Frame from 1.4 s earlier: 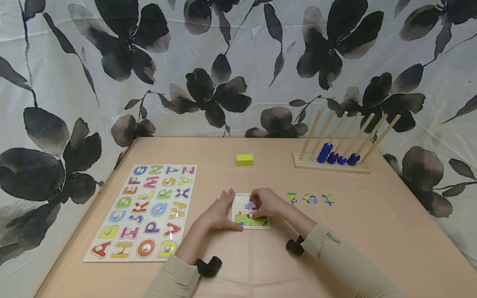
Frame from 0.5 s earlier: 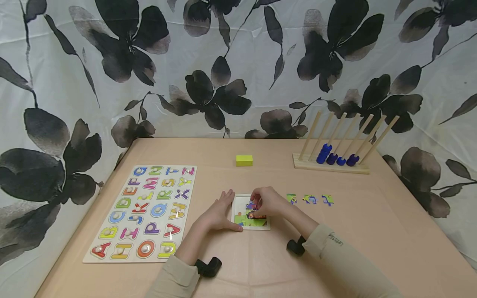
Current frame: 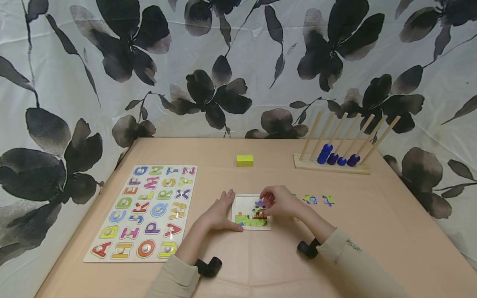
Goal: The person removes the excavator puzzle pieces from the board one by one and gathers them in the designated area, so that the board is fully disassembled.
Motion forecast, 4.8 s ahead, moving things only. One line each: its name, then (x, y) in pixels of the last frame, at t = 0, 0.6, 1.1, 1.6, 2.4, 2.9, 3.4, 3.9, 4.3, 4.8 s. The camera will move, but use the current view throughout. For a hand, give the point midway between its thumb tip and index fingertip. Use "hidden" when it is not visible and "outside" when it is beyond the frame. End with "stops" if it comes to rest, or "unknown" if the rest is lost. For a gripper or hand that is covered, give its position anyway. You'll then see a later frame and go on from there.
purple and red center puzzle piece: (261, 204) (287, 204) (307, 207) (314, 213) stops
right hand: (261, 208) (289, 208) (309, 212) (316, 215) (316, 217) (307, 211) (289, 208) (269, 209) (259, 211) (258, 213)

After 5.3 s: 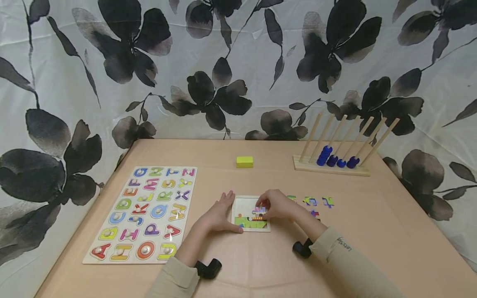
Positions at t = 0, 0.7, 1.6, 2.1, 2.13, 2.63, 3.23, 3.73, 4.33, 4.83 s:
purple and red striped puzzle piece: (259, 214) (260, 211) (289, 208) (315, 209) (317, 209) (330, 213) (332, 216) stops
right hand: (257, 215) (258, 213) (289, 210) (317, 211) (318, 211) (332, 216) (334, 221) (330, 219) (311, 214) (285, 216)

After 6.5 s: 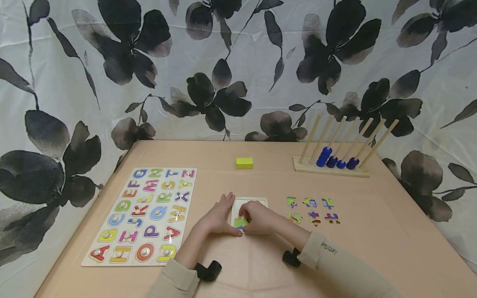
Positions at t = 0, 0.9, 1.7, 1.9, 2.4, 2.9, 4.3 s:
green and blue corner puzzle piece: (239, 222) (240, 221) (266, 221) (279, 224) (298, 237) (300, 238) (300, 242)
right hand: (241, 225) (240, 225) (270, 224) (283, 226) (302, 238) (303, 241) (264, 229)

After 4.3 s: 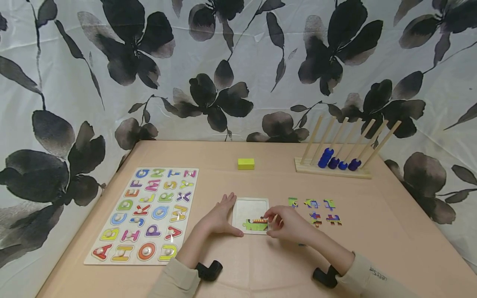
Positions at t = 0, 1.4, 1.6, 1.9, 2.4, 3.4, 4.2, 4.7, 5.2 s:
green puzzle piece with side tabs: (252, 225) (251, 225) (250, 225) (250, 225) (250, 225) (285, 224) (321, 236) stops
right hand: (265, 229) (252, 228) (252, 228) (251, 229) (252, 228) (288, 228) (324, 241) stops

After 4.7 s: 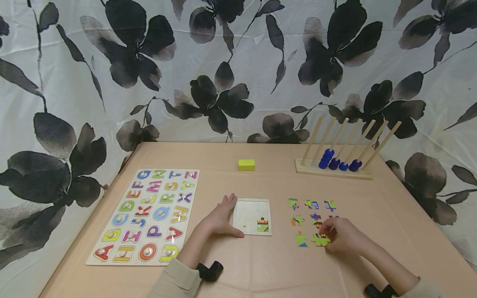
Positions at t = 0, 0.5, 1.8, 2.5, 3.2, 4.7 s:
green and red corner puzzle piece: (263, 225) (263, 225) (263, 225) (262, 225) (262, 225) (287, 224)
right hand: (324, 245) (326, 245) (276, 226) (261, 228) (262, 228) (288, 226)

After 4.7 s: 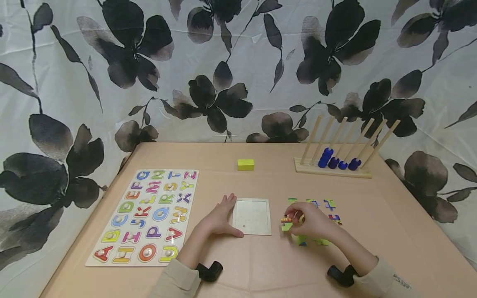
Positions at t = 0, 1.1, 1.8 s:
green and red corner puzzle piece: (287, 223) (336, 234) (342, 237)
right hand: (288, 226) (337, 235) (342, 240)

